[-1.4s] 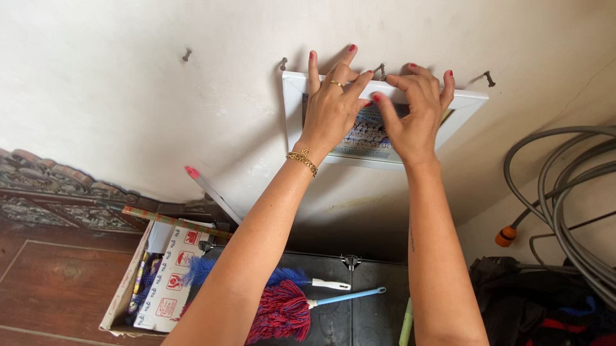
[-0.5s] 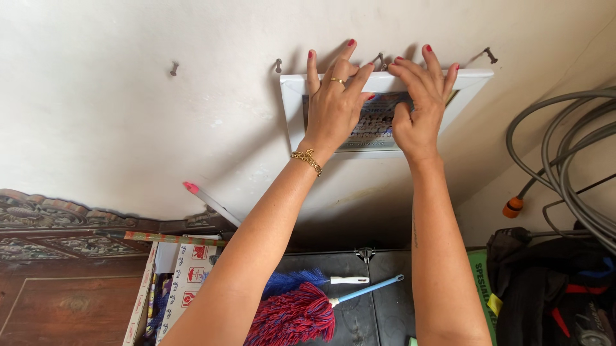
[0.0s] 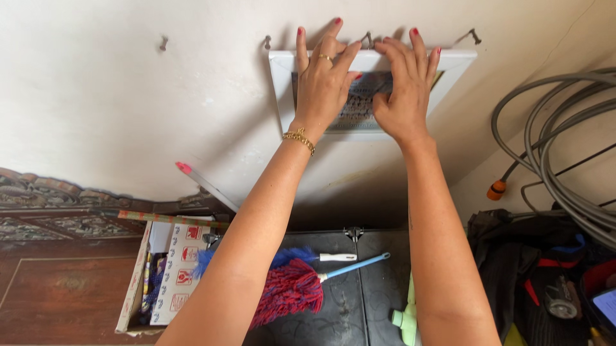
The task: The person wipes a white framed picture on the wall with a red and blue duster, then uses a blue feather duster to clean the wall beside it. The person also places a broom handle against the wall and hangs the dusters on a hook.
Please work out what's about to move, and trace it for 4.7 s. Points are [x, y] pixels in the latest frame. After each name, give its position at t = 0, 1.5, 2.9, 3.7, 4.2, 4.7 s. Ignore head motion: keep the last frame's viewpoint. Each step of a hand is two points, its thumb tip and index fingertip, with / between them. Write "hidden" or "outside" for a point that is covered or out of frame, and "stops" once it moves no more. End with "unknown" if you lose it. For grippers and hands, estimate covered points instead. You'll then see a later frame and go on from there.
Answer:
white framed group photo: [366, 97] [377, 104] [374, 96] [373, 99] [371, 104] [374, 105]
red and blue shaggy duster: [279, 292] [305, 286] [364, 126] [345, 134] [422, 116] [415, 118]
left hand: [357, 74]/[359, 44] [385, 97]/[378, 48] [302, 62]/[303, 20] [298, 66]/[308, 49] [301, 78]/[303, 34] [303, 80]/[310, 56]
right hand: [388, 97]/[378, 46] [328, 279]/[327, 261] [423, 159]/[413, 128] [390, 148]/[373, 129] [399, 159]/[437, 131] [411, 124]/[450, 113]

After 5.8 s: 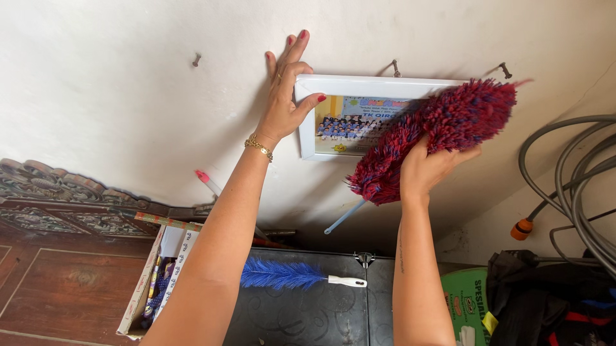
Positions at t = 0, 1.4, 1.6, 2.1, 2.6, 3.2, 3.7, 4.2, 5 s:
red and blue shaggy duster: [431, 135] [358, 147] [374, 144] [340, 155] [413, 146] [405, 168] [392, 175] [376, 161] [341, 161]
left hand: [326, 94]/[314, 74] [324, 92]/[316, 78] [324, 92]/[316, 76] [325, 92]/[317, 78] [325, 95]/[319, 57] [326, 95]/[319, 70] [326, 94]/[319, 71] [323, 95]/[318, 70] [322, 96]/[315, 58]
right hand: [429, 134]/[456, 121] [356, 165]/[368, 124] [372, 153]/[396, 121] [330, 160]/[330, 131] [411, 145]/[465, 140] [400, 178]/[429, 149] [385, 187]/[389, 155] [379, 174]/[376, 139] [340, 172]/[332, 146]

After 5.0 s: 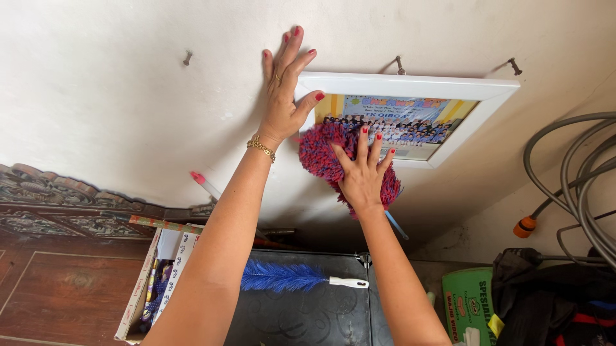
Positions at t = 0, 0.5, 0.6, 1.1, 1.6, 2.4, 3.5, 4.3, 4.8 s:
red and blue shaggy duster: [342, 161] [340, 136] [341, 141] [348, 171] [404, 170] [386, 164] [379, 182] [333, 191] [373, 167]
left hand: [323, 93]/[316, 53] [321, 90]/[316, 50] [321, 90]/[315, 49] [323, 91]/[316, 51] [322, 91]/[316, 52] [323, 92]/[317, 52] [324, 97]/[307, 48] [313, 167]/[309, 153] [333, 214]/[309, 187]
right hand: [341, 171]/[332, 144] [346, 150]/[342, 113] [343, 151]/[337, 116] [350, 181]/[347, 151] [402, 177]/[427, 155] [385, 179]/[401, 146] [392, 190]/[402, 163] [328, 234]/[364, 197] [372, 227]/[373, 215]

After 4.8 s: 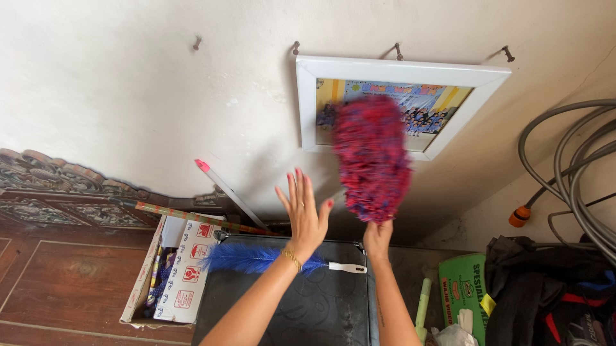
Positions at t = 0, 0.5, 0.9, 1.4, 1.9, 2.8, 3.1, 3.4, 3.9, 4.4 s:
red and blue shaggy duster: [372, 157] [409, 156] [425, 143] [377, 134] [368, 144] [416, 131] [406, 139] [410, 146] [435, 145] [358, 166]
left hand: [333, 200]/[310, 173] [320, 243]/[306, 218] [321, 241]/[306, 217] [321, 240]/[305, 217] [321, 225]/[301, 201] [299, 129]/[265, 79] stops
right hand: [372, 215]/[372, 203] [392, 210]/[397, 199] [406, 207]/[421, 193] [400, 196]/[410, 178] [397, 206]/[403, 186] [403, 192]/[409, 184] [414, 197]/[414, 194] [414, 201]/[415, 194] [417, 201]/[417, 195] [398, 207]/[404, 188]

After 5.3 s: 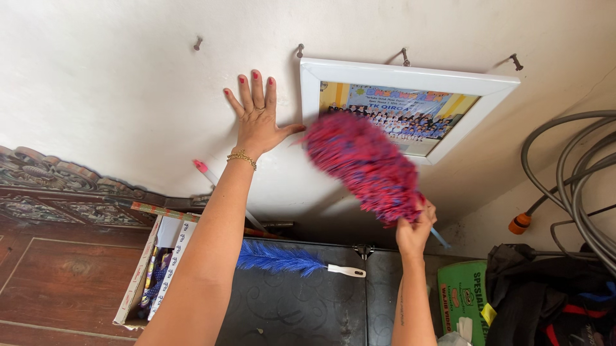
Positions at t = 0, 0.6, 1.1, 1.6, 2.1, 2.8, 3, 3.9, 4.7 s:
white framed group photo: [394, 117] [394, 117] [394, 117] [394, 117] [394, 117] [394, 117] [398, 116] [395, 135] [394, 139]
red and blue shaggy duster: [365, 166] [434, 149] [314, 223] [293, 263] [303, 275] stops
left hand: [302, 132]/[270, 78] [303, 132]/[270, 78] [303, 130]/[270, 77] [301, 130]/[269, 77] [301, 131]/[269, 78] [301, 132]/[269, 78] [308, 133]/[272, 84] [312, 142]/[287, 116] [313, 147]/[291, 120]
right hand: [402, 212]/[408, 197] [423, 200]/[423, 198] [364, 236]/[362, 214] [328, 266]/[336, 252] [349, 219]/[353, 217] [449, 138]/[487, 127] [448, 143]/[469, 136] [453, 171]/[467, 160] [451, 172]/[466, 161]

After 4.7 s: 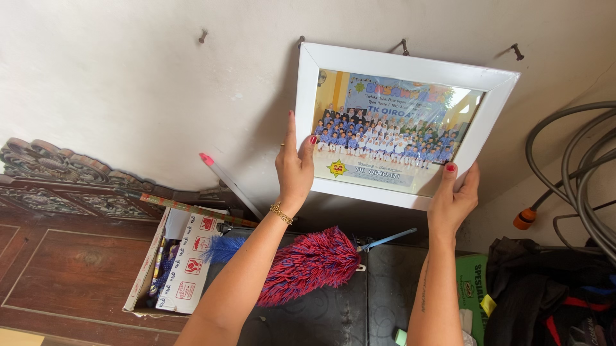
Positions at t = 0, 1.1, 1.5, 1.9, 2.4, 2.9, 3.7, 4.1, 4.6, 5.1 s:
red and blue shaggy duster: [305, 266] [305, 266] [305, 266] [305, 266] [305, 266] [298, 271] [354, 237] [485, 152] [409, 133] [401, 132]
left hand: [312, 140]/[290, 114] [310, 140]/[286, 117] [313, 140]/[286, 116] [328, 182]/[332, 155] [313, 177]/[312, 153] [316, 178]/[317, 154] [320, 178]/[315, 156] [313, 181]/[312, 157] stops
right hand: [450, 164]/[465, 153] [357, 221]/[373, 207] [454, 178]/[441, 179] [455, 178]/[439, 184] [432, 191]/[464, 185] [310, 287]/[300, 243] [372, 243]/[369, 229] [441, 195]/[474, 185] [391, 175]/[413, 157] [395, 176]/[414, 155]

